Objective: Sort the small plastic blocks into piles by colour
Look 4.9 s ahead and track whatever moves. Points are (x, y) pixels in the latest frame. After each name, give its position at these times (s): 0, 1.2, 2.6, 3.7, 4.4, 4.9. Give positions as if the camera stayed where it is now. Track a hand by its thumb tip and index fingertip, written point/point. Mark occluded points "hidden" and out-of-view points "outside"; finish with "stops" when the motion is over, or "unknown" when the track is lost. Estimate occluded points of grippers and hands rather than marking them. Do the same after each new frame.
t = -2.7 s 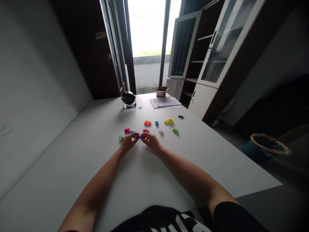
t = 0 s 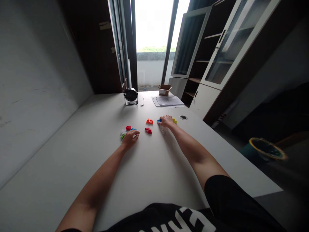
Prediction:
small blue plastic block: (134, 129) (134, 129) (140, 134) (145, 135) stops
left hand: (137, 136)/(140, 134) (132, 133)/(133, 127) (137, 136)/(139, 134) (143, 135)/(144, 135) stops
right hand: (159, 123)/(160, 121) (152, 128)/(151, 129) (146, 139)/(145, 140) (147, 138)/(146, 137) (146, 136)/(145, 134) (146, 137)/(145, 134)

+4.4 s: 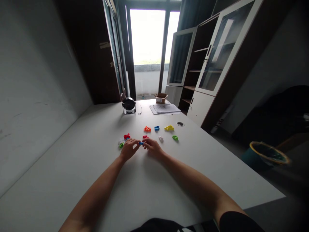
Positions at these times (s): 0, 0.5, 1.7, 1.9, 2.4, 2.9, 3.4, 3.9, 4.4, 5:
small blue plastic block: (141, 143) (142, 143) (141, 144) (147, 135) (160, 130) (159, 129) hidden hidden hidden hidden
left hand: (140, 145)/(141, 144) (140, 145)/(141, 144) (138, 145)/(141, 141) (136, 144)/(139, 141) (135, 144)/(138, 142) (135, 144)/(138, 142) (136, 144)/(138, 143) (130, 141)/(132, 140) stops
right hand: (143, 144)/(142, 142) (143, 145)/(142, 142) (143, 146)/(142, 143) (149, 138)/(148, 135) (161, 130)/(162, 129) stops

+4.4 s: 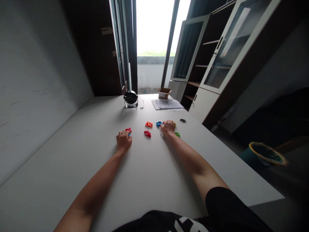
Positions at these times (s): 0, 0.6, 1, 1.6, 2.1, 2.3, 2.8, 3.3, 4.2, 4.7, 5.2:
small blue plastic block: (129, 135) (130, 136) (132, 135) (137, 138) (140, 140) stops
left hand: (129, 136)/(131, 133) (130, 137)/(132, 133) (131, 137)/(134, 134) (134, 139)/(137, 133) (138, 141)/(138, 140) (138, 141)/(138, 140) (138, 138)/(139, 140) (139, 140)/(140, 138) stops
right hand: (161, 125)/(163, 125) (161, 125)/(163, 125) (158, 125)/(158, 126) (142, 138)/(143, 139) (140, 143)/(142, 140) (141, 143)/(143, 140) (142, 141)/(142, 138) stops

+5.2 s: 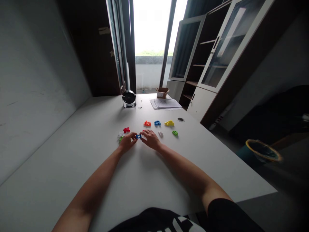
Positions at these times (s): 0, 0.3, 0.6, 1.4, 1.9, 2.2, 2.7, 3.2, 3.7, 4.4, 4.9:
small blue plastic block: (139, 137) (143, 130) (155, 120) (155, 122) stops
small green plastic block: hidden hidden hidden hidden (128, 141) (132, 139) (132, 139) (135, 139) (135, 138) (136, 140) (140, 140)
small green plastic block: (121, 139) (121, 139) (121, 139) (125, 142) (127, 144) (129, 143) hidden hidden hidden hidden hidden
left hand: (136, 140)/(138, 136) (135, 139)/(137, 133) (134, 138)/(137, 134) (128, 135)/(131, 134) (124, 135)/(127, 131) (126, 134)/(128, 131) (135, 139)/(135, 136) (135, 142)/(138, 138) (136, 142)/(138, 137) (136, 140)/(137, 139) (140, 142)/(142, 138)
right hand: (141, 138)/(139, 135) (145, 132)/(144, 129) (157, 121)/(157, 119) (157, 121)/(156, 121) (137, 149)/(135, 151) (139, 150)/(136, 151) (141, 148)/(139, 149) (143, 144)/(142, 146) (143, 144)/(143, 145) (144, 144)/(143, 146) (143, 141)/(144, 142)

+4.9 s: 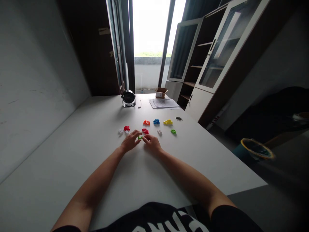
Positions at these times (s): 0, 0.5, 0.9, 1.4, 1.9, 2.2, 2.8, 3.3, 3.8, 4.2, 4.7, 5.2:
small green plastic block: (141, 137) (141, 138) (141, 137) (143, 137) (142, 137) (142, 138) (142, 138) (142, 139) (170, 129) stops
right hand: (143, 138)/(143, 140) (143, 138)/(144, 139) (144, 138)/(144, 137) (144, 139)/(144, 137) (144, 138)/(144, 137) (144, 138)/(145, 138) (143, 141)/(145, 140) (144, 140)/(144, 140) (171, 131)/(172, 130) (171, 132)/(173, 131) (171, 131)/(174, 128) (171, 131)/(173, 129)

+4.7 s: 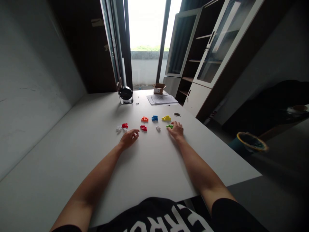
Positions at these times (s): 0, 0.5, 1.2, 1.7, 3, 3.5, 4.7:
small white plastic block: hidden hidden hidden hidden (122, 131) (123, 131) (142, 133)
left hand: (137, 136)/(140, 133) (137, 135)/(140, 132) (137, 135)/(140, 132) (135, 135)/(139, 132) (124, 133)/(127, 130) (125, 133)/(126, 129) (140, 135)/(143, 129)
right hand: (169, 127)/(172, 124) (169, 127)/(171, 125) (169, 127)/(171, 125) (169, 127)/(171, 125) (169, 126)/(172, 123) (170, 126)/(171, 124) (145, 134)/(144, 135)

